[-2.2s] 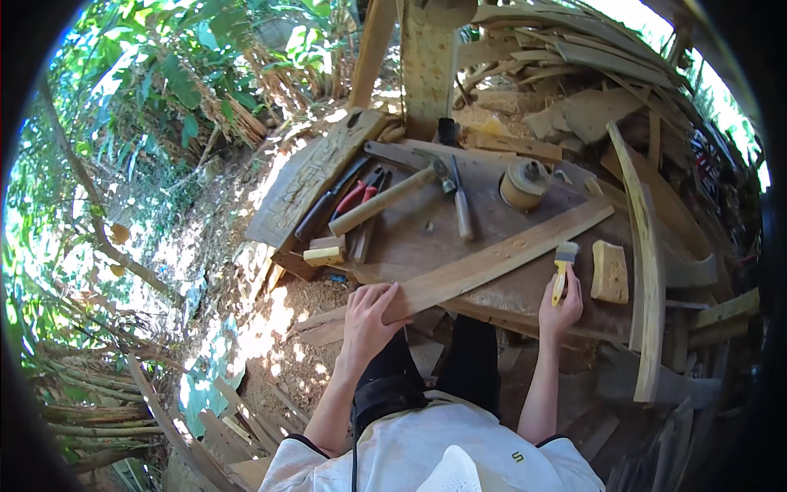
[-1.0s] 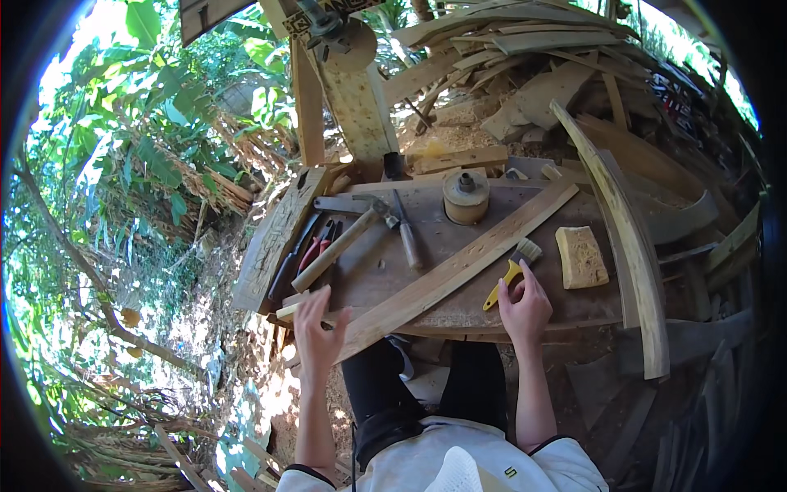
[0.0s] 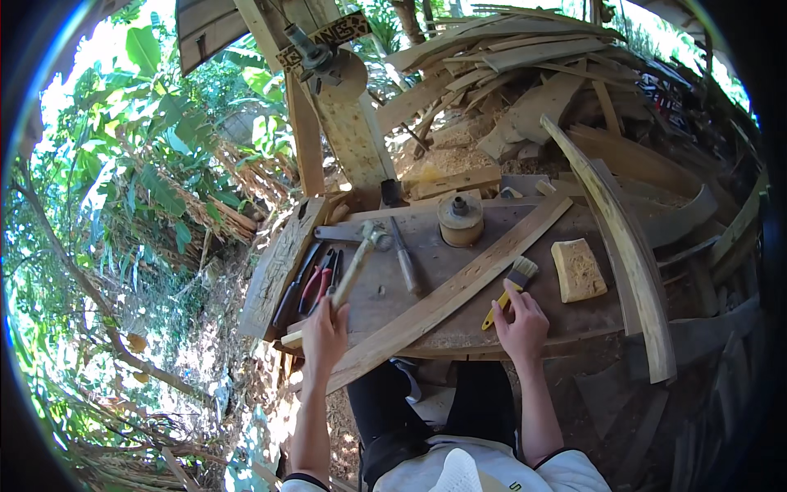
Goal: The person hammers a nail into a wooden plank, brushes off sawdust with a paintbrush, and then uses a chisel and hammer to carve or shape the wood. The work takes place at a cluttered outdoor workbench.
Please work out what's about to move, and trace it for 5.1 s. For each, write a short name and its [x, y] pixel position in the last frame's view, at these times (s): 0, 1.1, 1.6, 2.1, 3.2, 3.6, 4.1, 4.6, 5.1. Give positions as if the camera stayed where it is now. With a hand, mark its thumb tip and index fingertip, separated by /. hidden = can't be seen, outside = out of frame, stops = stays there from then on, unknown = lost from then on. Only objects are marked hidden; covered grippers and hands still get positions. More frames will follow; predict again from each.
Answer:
claw hammer with wooden handle: [354, 269] [508, 308] [509, 309] stops
chisel with wooden handle: [403, 257] [403, 257] [416, 263] [415, 259] [415, 281] [436, 319] [441, 322] [472, 322] [474, 317]
left hand: [347, 307]/[338, 302] [404, 300]/[404, 269] [415, 283]/[426, 251] [415, 275]/[422, 253] [428, 276]/[422, 264] [450, 326]/[438, 316] [480, 340]/[458, 324] [514, 362]/[490, 340] [511, 330]/[489, 329]
right hand: [498, 303]/[507, 287] [497, 303]/[493, 298] [501, 301]/[495, 294] [500, 301]/[493, 294] [501, 300]/[493, 293] [502, 301]/[493, 293] [503, 300]/[494, 292] stops

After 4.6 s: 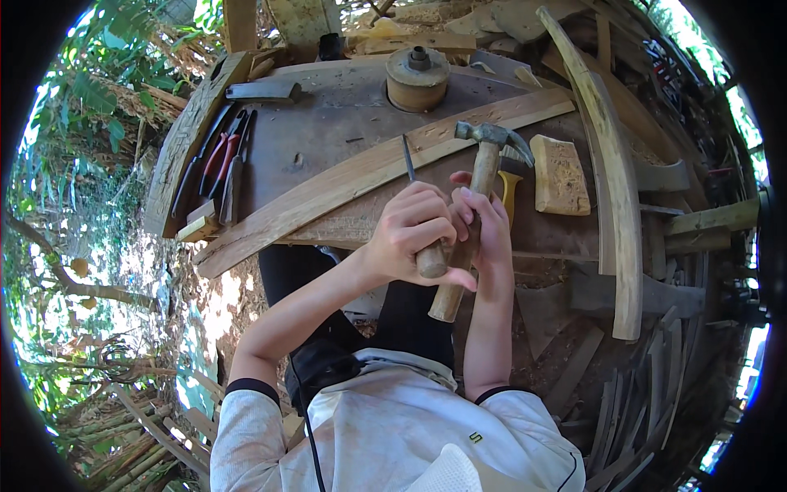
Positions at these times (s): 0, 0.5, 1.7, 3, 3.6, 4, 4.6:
claw hammer with wooden handle: [476, 207] [476, 204] [472, 248] [469, 246] [469, 245] [470, 246] [531, 334]
chisel with wooden handle: [421, 215] [424, 208] [473, 178] [475, 174] [473, 169] [476, 163] [467, 167]
left hand: [472, 280]/[444, 245] [472, 235]/[442, 228] [517, 220]/[514, 203] [505, 218]/[498, 197] [509, 208]/[497, 189] [510, 193]/[495, 180] [505, 182]/[481, 184]
right hand: [466, 189]/[455, 176] [469, 187]/[457, 174] [493, 190]/[475, 196] [538, 212]/[472, 197] [536, 202]/[469, 196] [531, 193]/[474, 200] [525, 365]/[508, 316]

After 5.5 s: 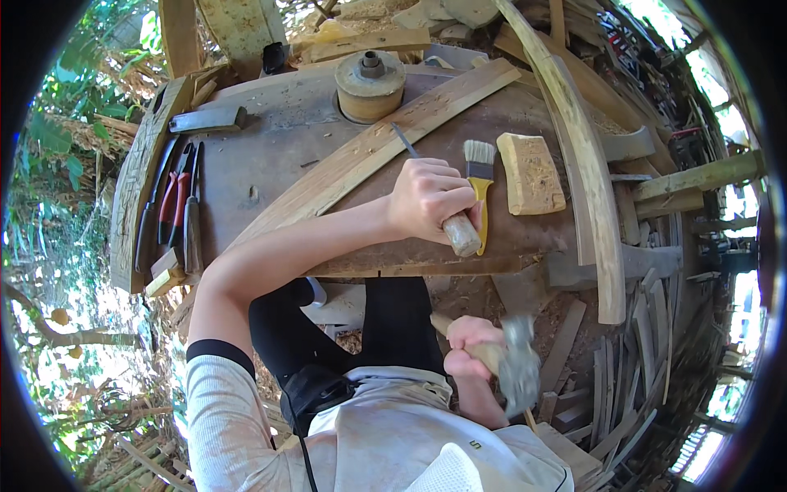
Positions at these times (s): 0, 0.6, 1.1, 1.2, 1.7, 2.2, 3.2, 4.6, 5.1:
claw hammer with wooden handle: [489, 353] [478, 338] [470, 316] [481, 339] [472, 318] [488, 330] [479, 316] [464, 319] [465, 312]
left hand: [474, 202]/[449, 210] [474, 216]/[452, 220] [467, 235]/[460, 225] [468, 234]/[461, 224] [469, 235]/[462, 223] [473, 231]/[464, 220] [469, 213]/[452, 211] [473, 204]/[451, 211] [460, 228]/[458, 215]
right hand: [468, 370]/[460, 329] [462, 354]/[455, 324] [471, 343]/[458, 322] [467, 341]/[458, 321] [472, 329]/[462, 319] [476, 329]/[464, 328] [481, 321]/[459, 316] [453, 350]/[453, 328] [464, 330]/[450, 317]

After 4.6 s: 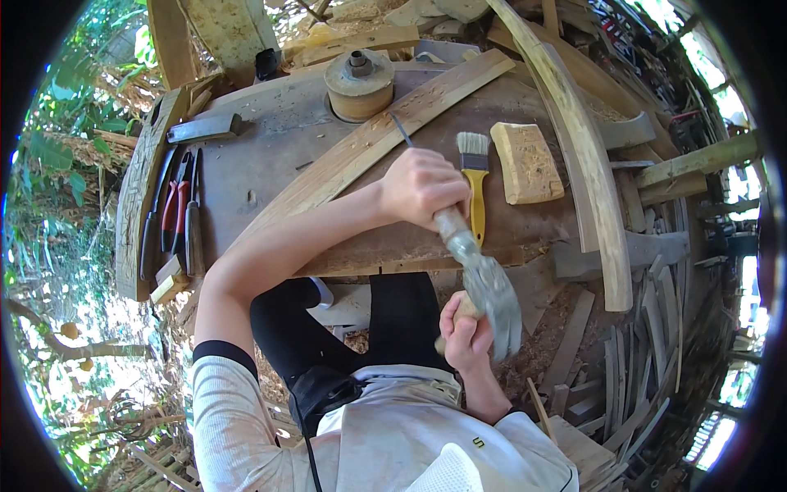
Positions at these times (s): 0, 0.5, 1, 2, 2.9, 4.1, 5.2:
claw hammer with wooden handle: [467, 312] [467, 306] [471, 301] [477, 308] [448, 332] [423, 312] [433, 348]
chisel with wooden handle: [429, 180] [431, 179] [429, 179] [428, 180] [394, 193] [392, 180] [411, 175]
left hand: [469, 195]/[447, 203] [458, 220]/[454, 207] [460, 218]/[455, 206] [465, 195]/[442, 196] [430, 200]/[406, 206] [425, 184]/[408, 188] [438, 183]/[423, 186]
right hand: [456, 344]/[457, 322] [466, 323]/[453, 311] [475, 314]/[460, 299] [479, 319]/[458, 309] [424, 340]/[424, 327] [410, 306]/[422, 301] [413, 329]/[422, 313]

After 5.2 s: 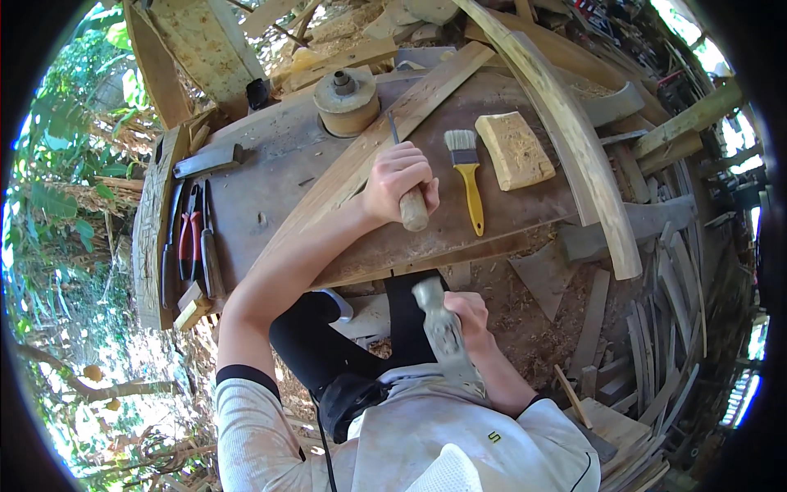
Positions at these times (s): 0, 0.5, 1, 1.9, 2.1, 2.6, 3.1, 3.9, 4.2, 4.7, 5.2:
claw hammer with wooden handle: [450, 338] [467, 309] [449, 312] [435, 312] [434, 310] [438, 308] [444, 308] [444, 311] [444, 312] [457, 308] [469, 307]
chisel with wooden handle: [405, 177] [408, 174] [416, 172] [340, 189] [343, 189] [343, 224] [363, 261] [338, 231] [382, 227] [402, 221] [405, 218]
long flat wooden plank: [344, 176] [344, 184] [353, 192] [360, 179] [359, 183] [352, 186] [342, 206] [328, 199] stops
left hand: [431, 181]/[417, 186] [441, 171]/[426, 181] [446, 166]/[432, 175] [357, 175]/[357, 179] [360, 175]/[361, 181] [357, 207]/[363, 216] [396, 268]/[375, 269] [366, 225]/[354, 231] [410, 217]/[399, 226] [426, 222]/[408, 229] [451, 226]/[416, 231]
right hand: [428, 322]/[435, 306] [448, 316]/[449, 311] [436, 322]/[438, 315] [425, 321]/[426, 316] [424, 320]/[425, 315] [426, 320]/[425, 314] [437, 315]/[432, 317] [438, 317]/[432, 322] [440, 317]/[433, 322] [451, 311]/[445, 317] [467, 311]/[452, 316]

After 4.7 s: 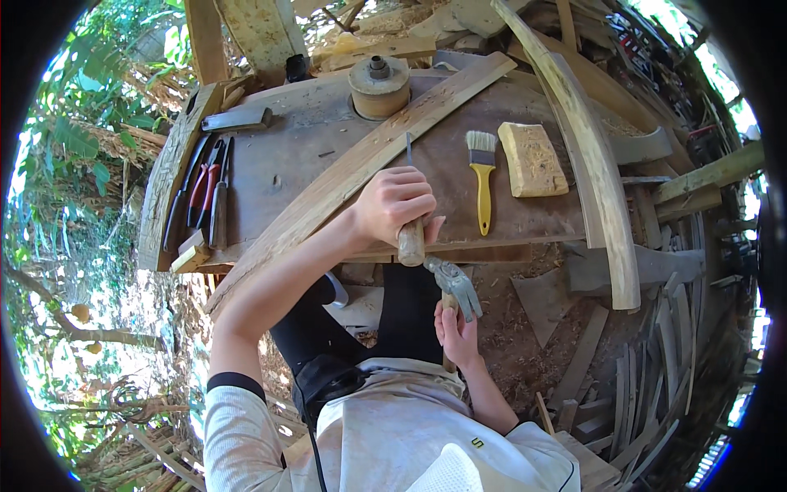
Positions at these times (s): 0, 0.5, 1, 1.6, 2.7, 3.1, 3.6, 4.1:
claw hammer with wooden handle: [450, 306] [461, 306] [475, 310] [491, 317] [476, 329] [483, 346] [474, 339] [475, 334]
chisel with wooden handle: [411, 205] [414, 202] [420, 197] [430, 199] [437, 193] [439, 192] [440, 190] [446, 192]
left hand: [434, 211]/[415, 214] [457, 218]/[423, 217] [463, 210]/[427, 210] [471, 215]/[441, 216] [466, 220]/[456, 214] [471, 202]/[444, 209] [472, 202]/[449, 211] [466, 225]/[464, 216]
right hand: [443, 308]/[436, 314] [459, 310]/[444, 313] [477, 322]/[459, 313] [497, 334]/[472, 312] [445, 331]/[457, 343] [450, 325]/[454, 330] [440, 328]/[447, 327] [456, 325]/[450, 323]

